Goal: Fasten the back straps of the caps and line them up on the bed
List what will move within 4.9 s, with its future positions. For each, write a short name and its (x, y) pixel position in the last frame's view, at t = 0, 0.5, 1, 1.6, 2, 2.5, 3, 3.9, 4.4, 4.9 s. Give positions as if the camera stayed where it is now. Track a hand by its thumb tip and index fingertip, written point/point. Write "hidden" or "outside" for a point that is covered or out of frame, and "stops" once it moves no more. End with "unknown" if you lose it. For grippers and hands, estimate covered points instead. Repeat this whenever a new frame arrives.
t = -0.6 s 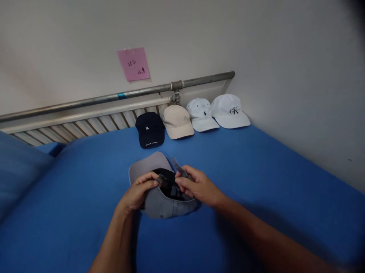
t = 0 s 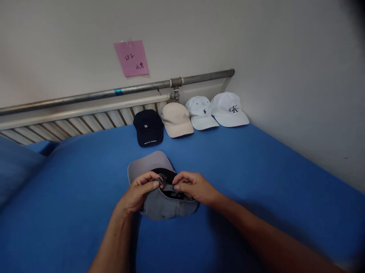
left hand: (160, 182)/(161, 182) (161, 182)/(161, 180) (162, 181)/(162, 180) (161, 182)/(161, 182) (161, 185)/(160, 182) (165, 190)/(165, 187) (163, 191)/(163, 186) (168, 194)/(164, 187) (165, 199)/(168, 196) (163, 195)/(165, 193)
right hand: (175, 187)/(174, 186) (179, 182)/(175, 180) (179, 231)/(172, 216) (178, 185)/(173, 181) (170, 183)/(173, 189) (167, 188)/(170, 195) (173, 193)/(170, 186) (166, 199)/(164, 195) (170, 194)/(172, 188) (174, 187)/(171, 188)

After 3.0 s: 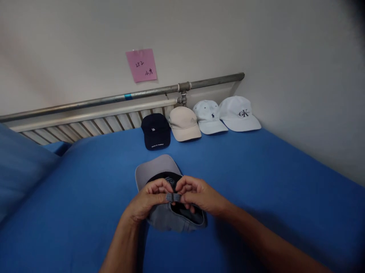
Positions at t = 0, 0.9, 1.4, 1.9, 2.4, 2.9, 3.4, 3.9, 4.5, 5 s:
left hand: (171, 196)/(171, 191) (177, 200)/(172, 192) (174, 205)/(176, 202) (171, 200)/(173, 198) (175, 201)/(174, 198) (180, 205)/(178, 202) (179, 210)/(179, 204) (179, 207)/(177, 201) stops
right hand: (182, 199)/(178, 191) (175, 204)/(173, 200) (179, 200)/(180, 194) (184, 193)/(180, 194) (180, 198)/(181, 194) (180, 206)/(181, 201) (181, 206)/(183, 201) (180, 200)/(183, 200) (179, 201)/(182, 202) (181, 205)/(181, 202)

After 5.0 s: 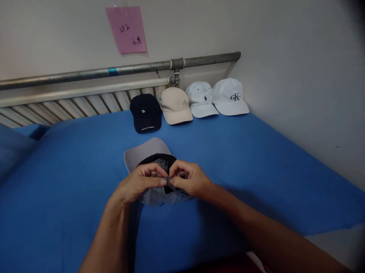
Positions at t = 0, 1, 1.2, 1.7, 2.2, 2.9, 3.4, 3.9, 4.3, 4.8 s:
left hand: (168, 181)/(166, 176) (170, 184)/(170, 178) (169, 184)/(170, 178) (172, 185)/(173, 180) (169, 182)/(168, 174) (172, 179)/(170, 171) (168, 176)/(167, 168) (169, 175)/(166, 169) (167, 173)/(164, 171) (166, 175)/(163, 176)
right hand: (170, 181)/(171, 179) (173, 183)/(172, 182) (172, 182)/(173, 178) (175, 185)/(175, 180) (170, 177)/(176, 174) (173, 172)/(174, 176) (169, 176)/(170, 169) (169, 179)/(165, 173) stops

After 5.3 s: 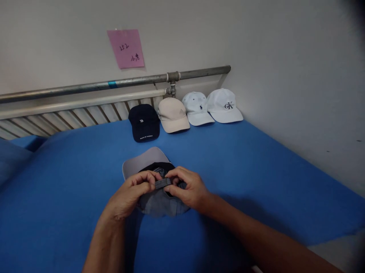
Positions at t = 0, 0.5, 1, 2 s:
left hand: (155, 186)/(153, 189) (164, 189)/(162, 196) (160, 190)/(158, 197) (155, 184)/(152, 192)
right hand: (167, 186)/(165, 180) (167, 199)/(160, 192) (173, 189)/(170, 183) (180, 175)/(177, 173)

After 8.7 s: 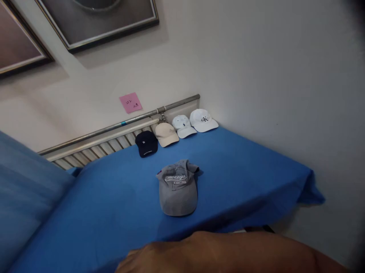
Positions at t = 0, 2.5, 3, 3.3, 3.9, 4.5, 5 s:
gray baseball cap with Always lettering: (177, 187) (177, 187) (177, 187) (177, 187) (182, 188) (177, 216) (174, 223)

